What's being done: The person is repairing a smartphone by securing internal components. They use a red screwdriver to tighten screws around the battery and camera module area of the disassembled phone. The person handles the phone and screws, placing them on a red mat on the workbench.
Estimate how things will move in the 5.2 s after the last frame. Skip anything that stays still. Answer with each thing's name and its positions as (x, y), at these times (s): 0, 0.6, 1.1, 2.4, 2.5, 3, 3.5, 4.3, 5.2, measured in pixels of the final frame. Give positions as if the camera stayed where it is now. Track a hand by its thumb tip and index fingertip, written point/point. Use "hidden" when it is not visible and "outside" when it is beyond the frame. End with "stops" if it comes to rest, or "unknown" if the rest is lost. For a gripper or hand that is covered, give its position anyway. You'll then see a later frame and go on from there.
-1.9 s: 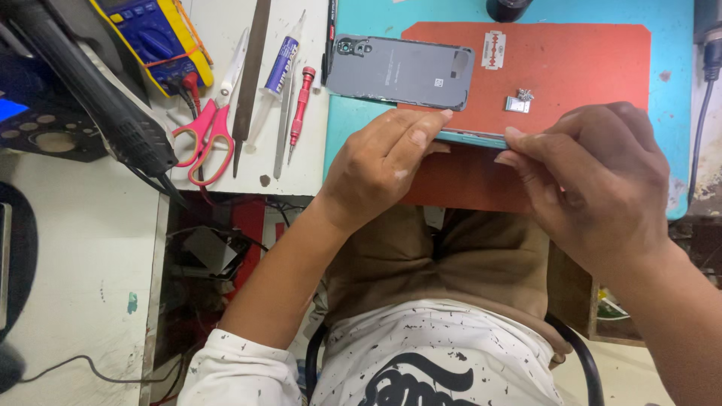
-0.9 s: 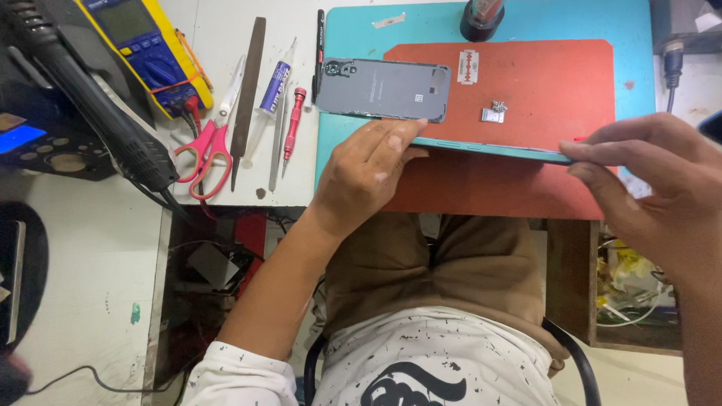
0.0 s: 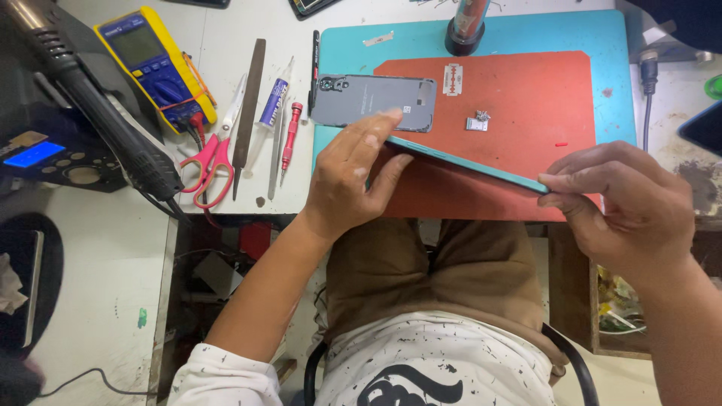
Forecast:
teal smartphone without back cover: (465, 165) (446, 183) (486, 198) (472, 165) (467, 166) (465, 176) (427, 189) (406, 178) (437, 215)
left hand: (408, 153)/(399, 112) (487, 208)/(507, 193) (482, 209)/(473, 185) (451, 168)/(443, 140) (458, 171)/(451, 145) (431, 180)/(430, 157) (408, 189)/(405, 170) (367, 183)/(357, 168) (395, 236)/(389, 216)
right hand: (556, 187)/(558, 185) (541, 214)/(545, 203) (535, 220)/(539, 188) (485, 194)/(512, 155) (479, 185)/(499, 159) (499, 199)/(529, 162) (464, 188)/(475, 177) (460, 184)/(471, 164) (483, 224)/(528, 179)

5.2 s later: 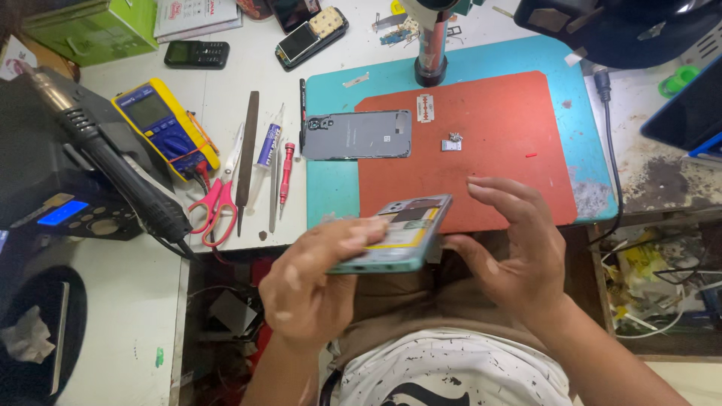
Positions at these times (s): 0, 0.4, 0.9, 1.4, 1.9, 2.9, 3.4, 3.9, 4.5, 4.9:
teal smartphone without back cover: (395, 233) (487, 200) (501, 175) (492, 177) (496, 184) (496, 186) (485, 192) (485, 194) (483, 203) (487, 200)
left hand: (361, 256)/(352, 239) (478, 228)/(424, 100) (438, 196)/(437, 176) (431, 186)/(431, 154) (433, 190)/(434, 166) (443, 182)/(436, 141) (430, 181)/(410, 133) (434, 176)/(421, 124) (406, 184)/(406, 160) (409, 206)/(395, 143)
right hand: (453, 239)/(482, 194) (490, 224)/(507, 179) (571, 181)/(577, 153) (555, 168)/(549, 159) (552, 173)/(552, 175) (565, 172)/(549, 150) (561, 175)/(526, 163) (543, 198)/(536, 167) (542, 204)/(521, 166) (519, 211)/(534, 180)

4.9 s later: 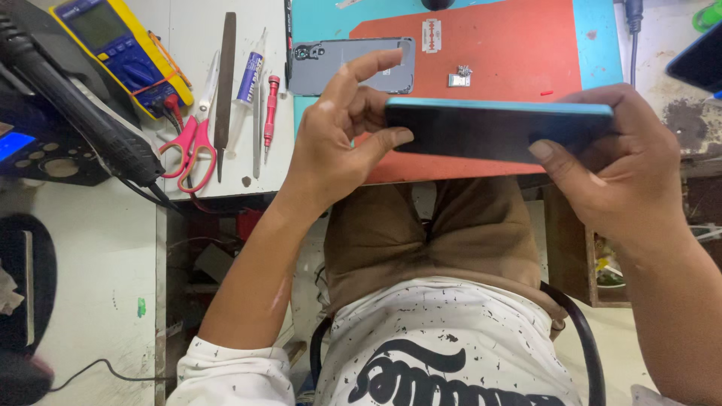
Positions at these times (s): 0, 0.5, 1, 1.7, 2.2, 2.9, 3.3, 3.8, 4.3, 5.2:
teal smartphone without back cover: (499, 127) (447, 128) (583, 161) (610, 170) (433, 136) (432, 139) (423, 142) (422, 144) (426, 146) (428, 146)
left hand: (406, 137)/(392, 55) (376, 141)/(374, 114) (429, 194)/(393, 99) (446, 240)/(450, 217) (385, 177)/(362, 123) (409, 195)/(396, 117) (415, 194)/(409, 128) stops
right hand: (535, 141)/(558, 101) (509, 137)/(495, 131) (631, 173)/(652, 172) (651, 183)/(667, 180) (499, 149)/(483, 137) (497, 140)/(494, 115) (447, 116)/(448, 105) (441, 114)/(443, 106) (473, 112)/(484, 105) (482, 118)/(462, 108)

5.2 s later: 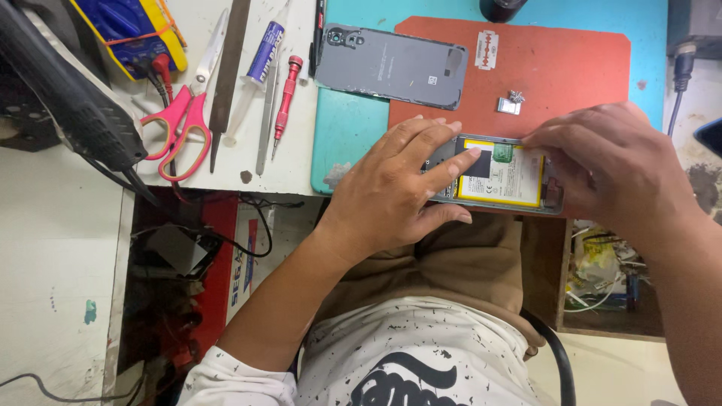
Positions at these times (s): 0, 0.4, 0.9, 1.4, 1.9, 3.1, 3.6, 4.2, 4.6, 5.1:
left hand: (469, 220)/(472, 154) (469, 219)/(471, 154) (469, 219)/(472, 155) (464, 220)/(468, 153) (468, 219)/(470, 152) (465, 218)/(468, 153) (467, 217)/(471, 150) (466, 216)/(471, 152) (463, 216)/(471, 151) (464, 216)/(481, 140)
right hand: (545, 153)/(532, 139) (511, 144)/(509, 132) (515, 142)/(523, 135) (601, 211)/(606, 227) (562, 162)/(549, 149) (559, 161)/(541, 151) (565, 155)/(553, 149) (576, 176)/(549, 153) (602, 174)/(580, 155) (567, 204)/(576, 174)

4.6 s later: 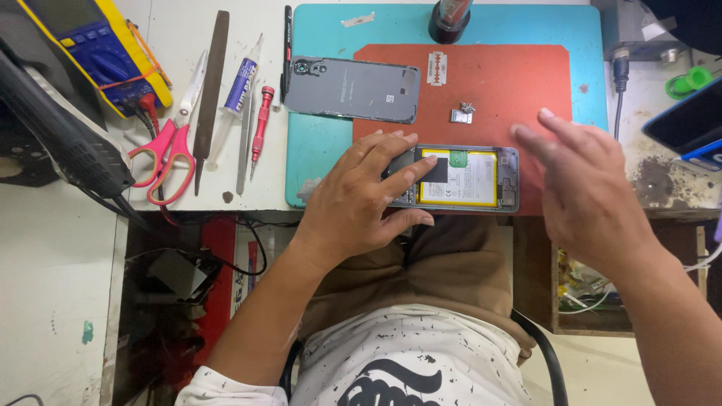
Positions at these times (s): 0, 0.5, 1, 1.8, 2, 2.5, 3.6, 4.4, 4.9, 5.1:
teal smartphone without back cover: (451, 177) (450, 177) (446, 178) (435, 176) (411, 160) (416, 156) (459, 177) stops
red screwdriver: (261, 127) (261, 127) (261, 127) (261, 127) hidden hidden (264, 102) (543, 268) (632, 272) (600, 169)
cluster of tiny screws: (466, 107) (466, 107) (466, 107) (466, 107) (466, 107) (466, 107) (466, 107) (466, 107) (474, 97) (484, 89)
left hand: (431, 222)/(431, 162) (431, 222)/(437, 151) (432, 231)/(427, 142) (386, 209)/(389, 129) (359, 174)/(369, 102) (351, 170)/(354, 95) (270, 140)/(249, 136) (463, 164)/(502, 143) (473, 103)/(468, 96) (483, 97)/(471, 91)
right hand: (558, 176)/(535, 159) (528, 206)/(529, 177) (475, 208)/(478, 140) (456, 216)/(468, 138) (462, 209)/(489, 127) (472, 212)/(496, 130) (481, 204)/(492, 149) (557, 259)/(532, 268) (613, 268)/(580, 268) (569, 167)/(580, 154)

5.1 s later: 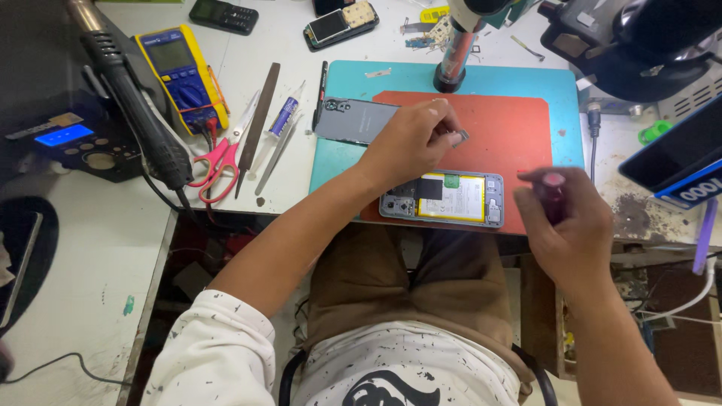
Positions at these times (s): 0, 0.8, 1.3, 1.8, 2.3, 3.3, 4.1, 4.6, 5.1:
red screwdriver: (553, 194) (483, 146) (470, 144) (469, 145) (479, 139) (469, 141) (474, 136) (475, 146) (520, 143)
cluster of tiny screws: (463, 135) hidden hidden hidden hidden hidden hidden hidden (459, 154)
left hand: (457, 138)/(449, 133) (457, 138)/(458, 133) (450, 138)/(448, 137) (446, 143)/(451, 132) (448, 154)/(450, 121) (448, 144)/(443, 117) (443, 139)/(447, 119) (431, 138)/(429, 136) (456, 150)/(432, 145)
right hand: (523, 189)/(532, 180) (462, 157)/(467, 131) (450, 151)/(461, 138) (452, 152)/(461, 145) (462, 150)/(460, 146) (450, 152)/(452, 119) (452, 143)/(456, 142) (463, 156)/(459, 140) (494, 145)/(506, 139)

